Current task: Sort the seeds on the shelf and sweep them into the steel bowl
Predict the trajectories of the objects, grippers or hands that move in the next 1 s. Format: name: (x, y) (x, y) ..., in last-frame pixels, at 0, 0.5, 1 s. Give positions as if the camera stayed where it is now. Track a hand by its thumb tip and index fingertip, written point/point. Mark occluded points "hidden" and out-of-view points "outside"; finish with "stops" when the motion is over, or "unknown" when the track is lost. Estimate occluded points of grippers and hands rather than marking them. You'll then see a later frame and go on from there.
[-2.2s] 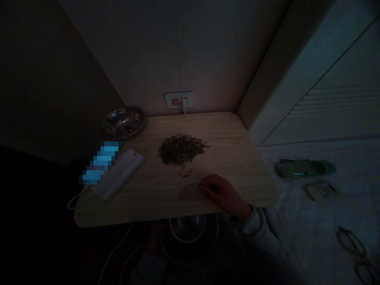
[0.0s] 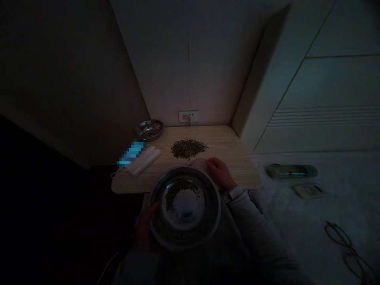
large steel bowl: (185, 207) (172, 190) (179, 193)
left hand: (158, 203)/(165, 204) (156, 190)/(158, 187) (156, 190)/(158, 188)

